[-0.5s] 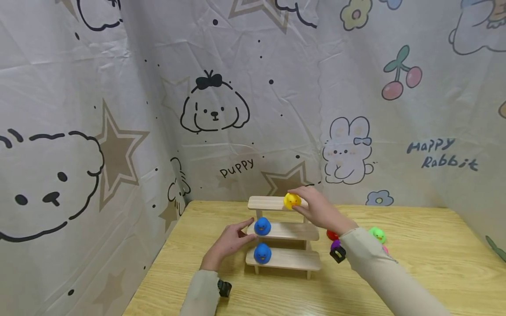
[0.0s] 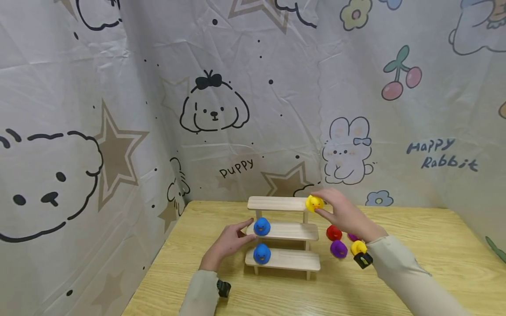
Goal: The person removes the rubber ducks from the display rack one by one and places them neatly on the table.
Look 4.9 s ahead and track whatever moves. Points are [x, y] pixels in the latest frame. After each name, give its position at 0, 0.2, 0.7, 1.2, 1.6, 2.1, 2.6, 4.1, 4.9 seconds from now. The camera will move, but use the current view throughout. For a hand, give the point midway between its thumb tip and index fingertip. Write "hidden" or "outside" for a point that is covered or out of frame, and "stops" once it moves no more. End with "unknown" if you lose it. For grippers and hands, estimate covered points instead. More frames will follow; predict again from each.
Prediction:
yellow rubber duck: [315, 204] [323, 207] [345, 226] [352, 242] [348, 254] [347, 264] [347, 268] [345, 267] [344, 271]
right hand: [310, 202] [318, 206] [341, 223] [347, 239] [343, 250] [342, 262] [342, 265] [336, 262] [320, 252]

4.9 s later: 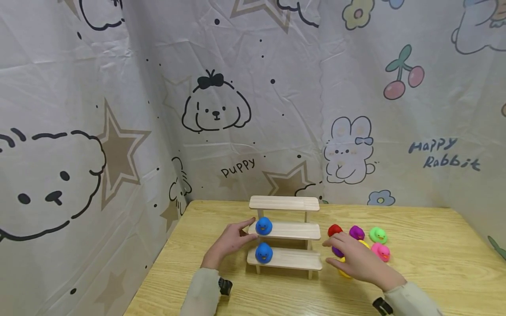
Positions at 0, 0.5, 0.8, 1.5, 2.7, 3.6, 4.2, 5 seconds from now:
blue rubber duck: [264, 226] [264, 226] [264, 226] [264, 226] [264, 226] [264, 227] [269, 228] [285, 229]
right hand: [322, 251] [308, 244] [301, 241] [288, 235] [265, 224] [260, 225] [263, 227] [281, 228]

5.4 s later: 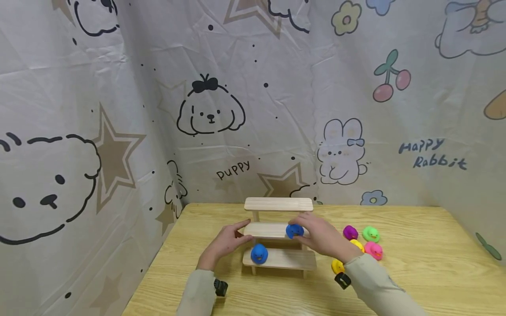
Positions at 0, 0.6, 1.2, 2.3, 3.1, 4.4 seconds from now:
blue rubber duck: [295, 231] [316, 233] [337, 236] [363, 251] [364, 261] [362, 267]
right hand: [289, 231] [310, 232] [330, 236] [356, 250] [358, 262] [356, 268]

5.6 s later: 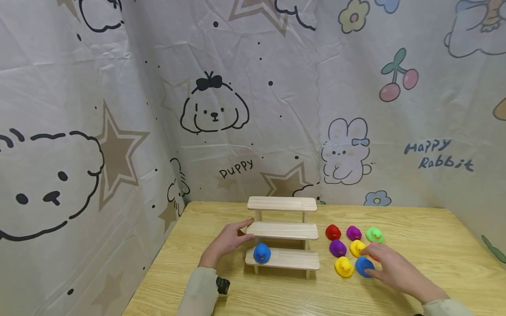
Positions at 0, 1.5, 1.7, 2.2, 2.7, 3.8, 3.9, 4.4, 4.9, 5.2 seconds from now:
right hand: [357, 262] [310, 260] [303, 260] [287, 259] [274, 255] [263, 251] stops

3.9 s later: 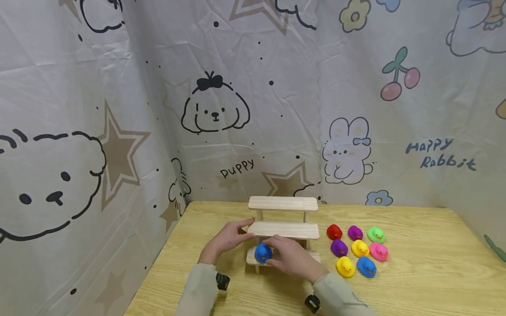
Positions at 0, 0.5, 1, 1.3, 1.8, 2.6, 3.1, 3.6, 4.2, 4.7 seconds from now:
blue rubber duck: [263, 254] [263, 253] [263, 254] [267, 255] [285, 256] [324, 244] [350, 241] [369, 241] [382, 252] [388, 262]
right hand: [263, 251] [261, 252] [261, 252] [265, 252] [281, 252] [321, 241] [346, 239] [364, 237] [377, 248] [382, 259]

